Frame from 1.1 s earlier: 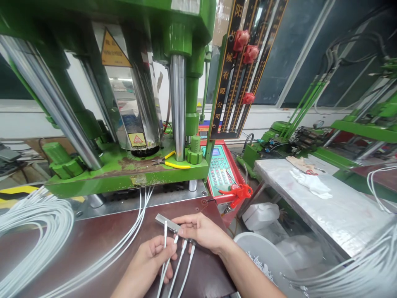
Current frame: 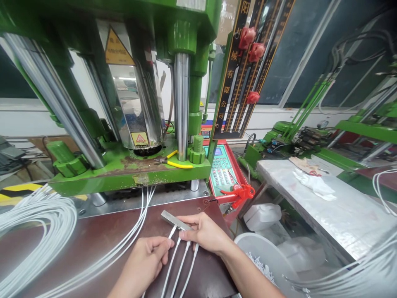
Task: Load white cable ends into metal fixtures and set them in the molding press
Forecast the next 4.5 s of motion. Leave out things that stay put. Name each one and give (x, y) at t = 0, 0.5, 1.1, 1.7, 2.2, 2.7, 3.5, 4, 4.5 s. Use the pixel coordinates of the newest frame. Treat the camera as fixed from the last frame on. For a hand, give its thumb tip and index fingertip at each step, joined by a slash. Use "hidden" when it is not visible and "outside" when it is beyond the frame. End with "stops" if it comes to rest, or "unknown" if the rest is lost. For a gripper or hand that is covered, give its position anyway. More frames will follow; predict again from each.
metal bar fixture: (187, 228) (187, 228) (171, 224) (165, 230) stops
bunch of white cables with plugs: (177, 271) (175, 271) (168, 255) (165, 236) stops
bunch of white cables with molded ends: (138, 225) (138, 225) (115, 231) (137, 215) (140, 210) (144, 202) (149, 213) (151, 205) (150, 244)
left hand: (172, 238)/(170, 255) (172, 239)/(169, 261) (134, 223)/(130, 230) (152, 193)/(158, 195) (151, 191)/(157, 194) (152, 190)/(157, 194) (155, 198)/(161, 200) (154, 197)/(161, 199) unknown
right hand: (182, 237)/(174, 219) (182, 241)/(172, 225) (171, 229)/(161, 224) (165, 223)/(164, 223) (163, 220)/(163, 221) (163, 221)/(163, 219) (165, 175)/(169, 172) unknown

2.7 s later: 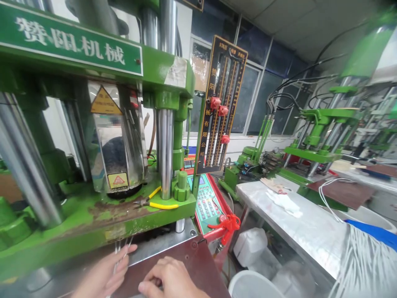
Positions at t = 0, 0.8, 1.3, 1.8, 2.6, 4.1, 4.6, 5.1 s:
metal bar fixture: hidden hidden hidden outside outside outside (126, 281) (121, 274)
bunch of white cables with molded ends: (117, 267) (123, 280) (127, 265) outside outside outside outside hidden
left hand: (129, 243)/(134, 248) (132, 255)/(139, 256) (130, 253)/(139, 254) unknown
right hand: (143, 292)/(143, 288) (145, 217)/(150, 212) unknown

